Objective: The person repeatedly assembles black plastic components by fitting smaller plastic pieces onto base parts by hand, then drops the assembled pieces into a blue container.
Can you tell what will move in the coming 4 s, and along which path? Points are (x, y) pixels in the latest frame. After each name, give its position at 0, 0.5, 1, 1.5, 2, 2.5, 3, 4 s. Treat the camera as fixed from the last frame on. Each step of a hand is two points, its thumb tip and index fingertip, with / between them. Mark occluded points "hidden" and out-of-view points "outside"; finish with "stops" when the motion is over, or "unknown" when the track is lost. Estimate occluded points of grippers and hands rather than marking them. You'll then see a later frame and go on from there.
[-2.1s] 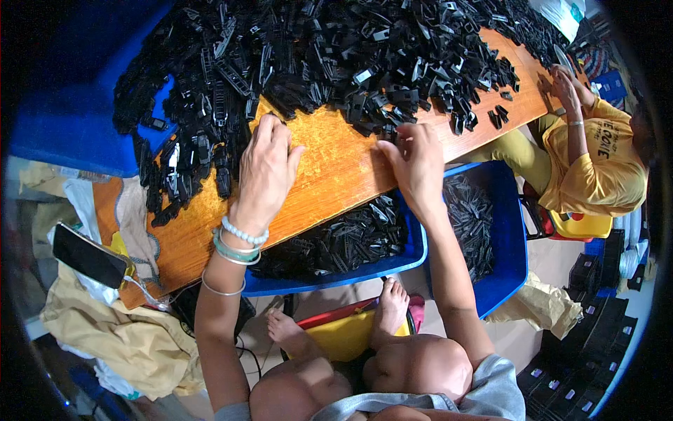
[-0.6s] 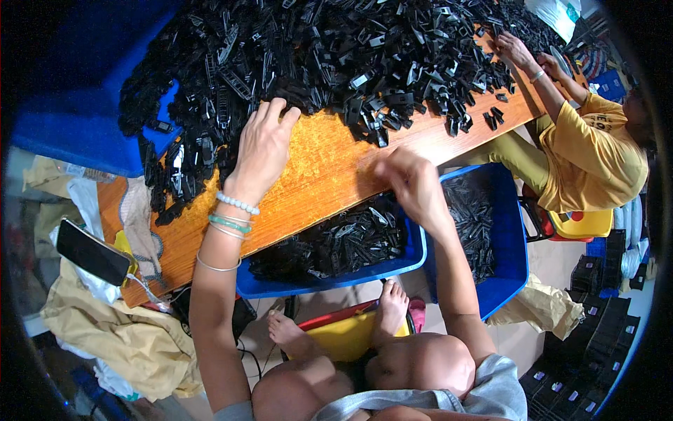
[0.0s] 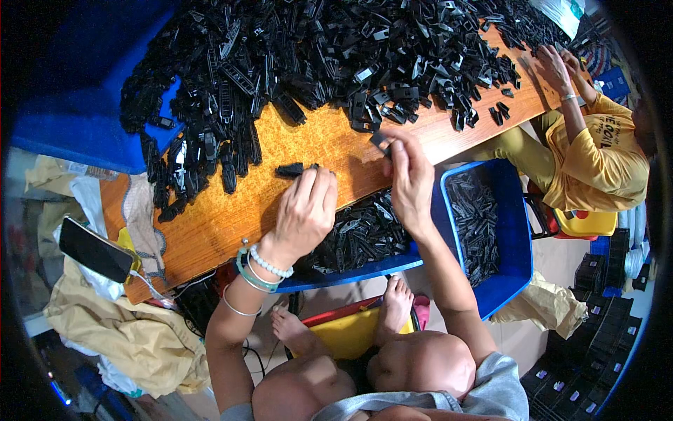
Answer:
long black plastic base part: (296, 169) (305, 192) (314, 227) hidden hidden hidden hidden hidden
small black plastic clip: (382, 143) (329, 184) (328, 217) hidden hidden hidden hidden hidden
long black plastic base part: hidden hidden hidden (324, 154) (294, 170) (297, 180) hidden hidden
small black plastic clip: hidden hidden hidden (358, 127) (363, 155) (315, 170) hidden hidden
left hand: (329, 195)/(328, 175) (293, 203)/(290, 190) (307, 194)/(295, 172) (327, 166)/(323, 158) (289, 173)/(283, 160) (291, 187)/(287, 173) (254, 148)/(241, 138) (312, 174)/(307, 157)
right hand: (391, 142)/(381, 131) (339, 188)/(334, 171) (338, 220)/(328, 206) (364, 136)/(364, 123) (357, 161)/(361, 143) (325, 176)/(318, 159) (356, 179)/(353, 170) (343, 181)/(345, 163)

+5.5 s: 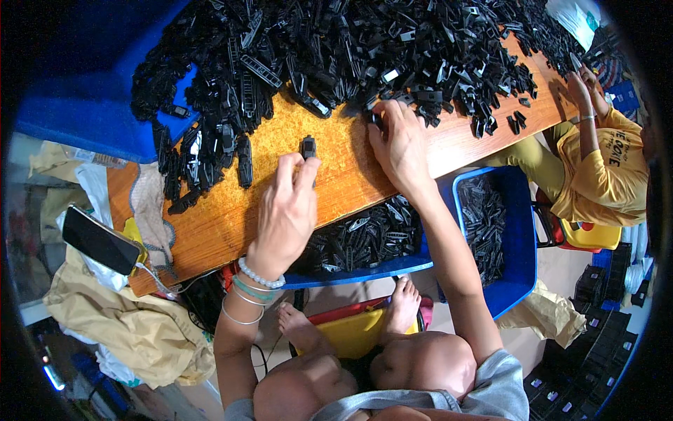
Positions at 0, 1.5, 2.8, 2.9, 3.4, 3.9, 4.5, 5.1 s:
long black plastic base part: hidden hidden (330, 168) (340, 218) hidden hidden hidden hidden
small black plastic clip: hidden (355, 135) (347, 174) (359, 213) hidden hidden hidden hidden
long black plastic base part: hidden hidden (235, 180) (235, 180) (308, 188) (301, 192) hidden hidden
small black plastic clip: hidden (333, 119) (333, 119) (333, 119) (338, 130) (310, 187) hidden hidden
small black plastic clip: hidden hidden hidden hidden hidden (372, 103) (372, 103) (363, 114)
left hand: (305, 185)/(315, 163) (222, 168)/(224, 157) (312, 177)/(319, 160) (266, 185)/(272, 165) (302, 200)/(294, 176) (303, 200)/(296, 188) (234, 135)/(219, 108) (278, 158)/(260, 139)
right hand: (371, 129)/(378, 108) (366, 171)/(358, 149) (352, 188)/(355, 175) (373, 221)/(365, 201) (343, 137)/(343, 117) (322, 194)/(313, 178) (413, 121)/(409, 104) (374, 122)/(371, 112)

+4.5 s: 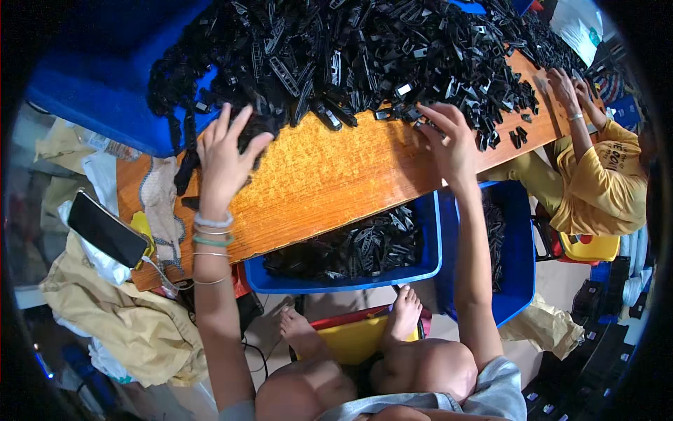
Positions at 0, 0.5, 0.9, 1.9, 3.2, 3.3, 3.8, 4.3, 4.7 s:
small black plastic clip: (385, 114) (377, 121) (379, 169) hidden hidden hidden hidden hidden hidden
long black plastic base part: hidden (324, 150) (324, 150) (324, 150) (361, 162) (365, 163) (363, 165) (360, 170) hidden
small black plastic clip: hidden hidden hidden hidden (376, 164) (382, 167) (378, 172) (365, 177) hidden
left hand: (252, 133)/(238, 106) (294, 158)/(279, 138) (331, 195)/(328, 183) (334, 186)/(321, 158) (341, 176)/(349, 154) (341, 179)/(350, 156) (342, 183)/(353, 158) (341, 185)/(349, 164) (347, 207)/(338, 173)
right hand: (422, 130)/(419, 114) (386, 130)/(384, 120) (381, 177)/(382, 156) (388, 197)/(384, 179) (378, 181)/(382, 159) (383, 181)/(385, 163) (386, 185)/(386, 165) (373, 193)/(373, 177) (469, 133)/(469, 123)

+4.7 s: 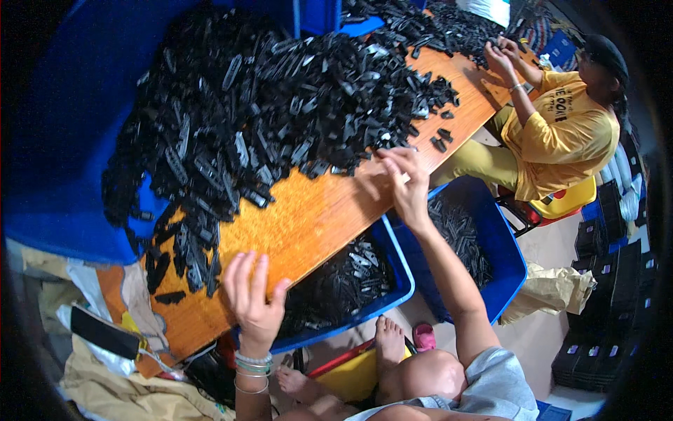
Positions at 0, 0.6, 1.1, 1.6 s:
heap of small black plastic clips: (357, 105) (364, 111) (354, 107) (336, 110)
left hand: (284, 277)/(264, 253) (397, 236)/(411, 199) (426, 206)/(438, 173) (413, 172)/(400, 142)
right hand: (383, 164)/(382, 153) (443, 75)/(438, 69) (407, 74)/(404, 73) (375, 87)/(381, 85)

